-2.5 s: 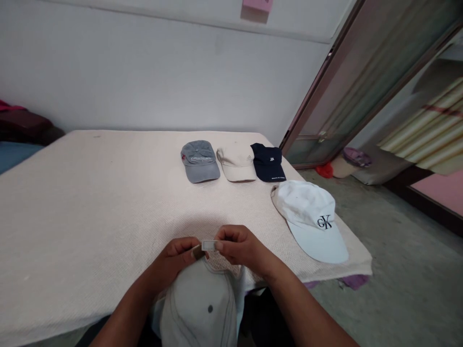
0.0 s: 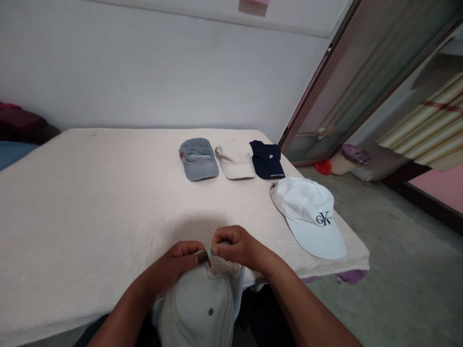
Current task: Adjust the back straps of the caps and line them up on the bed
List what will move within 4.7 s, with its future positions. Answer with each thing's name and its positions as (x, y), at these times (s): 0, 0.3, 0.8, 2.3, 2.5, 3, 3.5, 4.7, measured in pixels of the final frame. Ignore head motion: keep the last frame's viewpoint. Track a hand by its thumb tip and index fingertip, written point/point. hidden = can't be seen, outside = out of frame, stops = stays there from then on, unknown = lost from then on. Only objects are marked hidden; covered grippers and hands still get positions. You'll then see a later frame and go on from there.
left hand: (207, 255)/(208, 262) (207, 252)/(207, 258) (208, 248)/(209, 256) (209, 249)/(211, 254) (208, 248)/(210, 253) (208, 247)/(207, 253) (208, 250)/(207, 256) (203, 242)/(211, 242)
right hand: (213, 250)/(217, 253) (213, 251)/(216, 253) (213, 244)/(216, 248) (211, 248)/(215, 250) (212, 244)/(217, 247) (210, 247)/(214, 247) (211, 251)/(214, 251) (208, 242)/(203, 241)

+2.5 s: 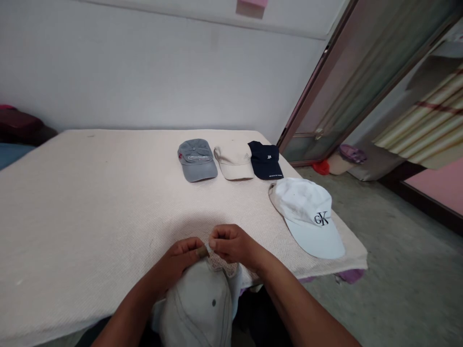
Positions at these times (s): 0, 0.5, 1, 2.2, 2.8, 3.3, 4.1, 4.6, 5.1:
left hand: (206, 249)/(209, 254) (206, 249)/(206, 255) (206, 251)/(205, 258) (201, 244)/(209, 244) (202, 244)/(211, 243) (202, 243)/(200, 246) (203, 249)/(198, 245) (204, 250)/(199, 247) (200, 246)/(198, 250)
right hand: (211, 245)/(215, 248) (209, 249)/(213, 249) (210, 252)/(213, 252) (206, 244)/(201, 243) (209, 246)/(201, 241) (210, 245)/(201, 239) (211, 249)/(206, 240) (208, 247)/(206, 240) (207, 254)/(204, 245)

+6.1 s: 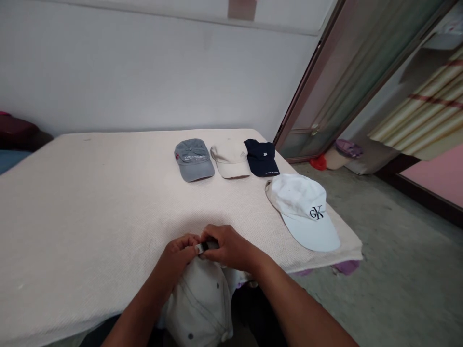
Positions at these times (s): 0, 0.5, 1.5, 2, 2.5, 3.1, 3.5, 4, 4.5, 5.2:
pale blue cap with polo logo: (200, 295) (204, 300) (210, 312) (211, 310) (209, 309) (210, 308) (210, 316) (210, 311) (210, 305) (212, 311)
left hand: (198, 249)/(195, 253) (194, 256)/(193, 259) (207, 256)/(194, 264) (200, 253)/(197, 260) (206, 255)/(194, 261) (205, 258)/(198, 268) (201, 265)/(194, 274) (202, 267)/(194, 277) (200, 263)/(186, 269) (210, 267)/(190, 270)
right hand: (205, 256)/(201, 245) (208, 259)/(206, 247) (210, 273)/(207, 254) (213, 258)/(210, 251) (211, 262)/(206, 252) (209, 271)/(205, 255) (214, 285)/(209, 266) (210, 284)/(202, 269) (213, 279)/(205, 260) (211, 266)/(209, 257)

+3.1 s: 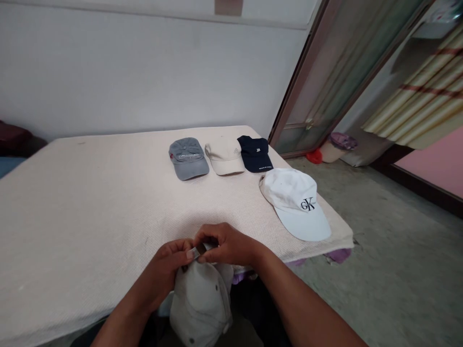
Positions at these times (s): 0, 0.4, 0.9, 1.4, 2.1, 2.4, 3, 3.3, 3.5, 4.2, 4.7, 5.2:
pale blue cap with polo logo: (201, 297) (201, 303) (200, 299) (202, 294) (202, 299) (202, 301) (204, 301) (209, 303) (205, 298) (222, 272) (229, 246) (240, 231)
left hand: (196, 251)/(190, 261) (193, 258)/(187, 266) (193, 259)/(186, 269) (193, 256)/(179, 263) (201, 259)/(183, 263) (200, 253)/(191, 259) (201, 255)/(190, 259) (206, 255)/(208, 263) (189, 246)/(188, 260) (193, 259)/(203, 247) (198, 211)/(205, 205) (211, 213)/(220, 210)
right hand: (201, 263)/(197, 248) (204, 275)/(200, 258) (200, 275)/(193, 261) (203, 269)/(196, 253) (201, 258)/(200, 250) (201, 252)/(200, 249) (203, 256)/(198, 249) (206, 251)/(202, 244) (210, 253)/(203, 245) (232, 209)/(231, 216) (251, 196)/(251, 197) (261, 183)/(259, 182)

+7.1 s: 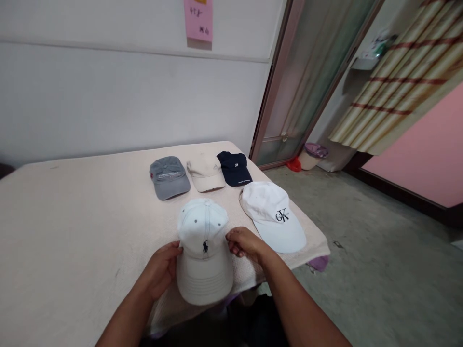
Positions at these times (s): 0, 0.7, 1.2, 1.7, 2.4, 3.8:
pale blue cap with polo logo: (204, 250) (202, 225) (215, 232) (211, 242) (218, 224) (216, 229)
left hand: (188, 249)/(192, 243) (183, 225)/(185, 218) (203, 233)/(205, 236) (195, 225)/(200, 227) (196, 221)/(200, 226) (181, 260)/(182, 263)
right hand: (229, 239)/(230, 242) (226, 216)/(225, 214) (238, 228)/(239, 229) (231, 212)/(232, 225) unknown

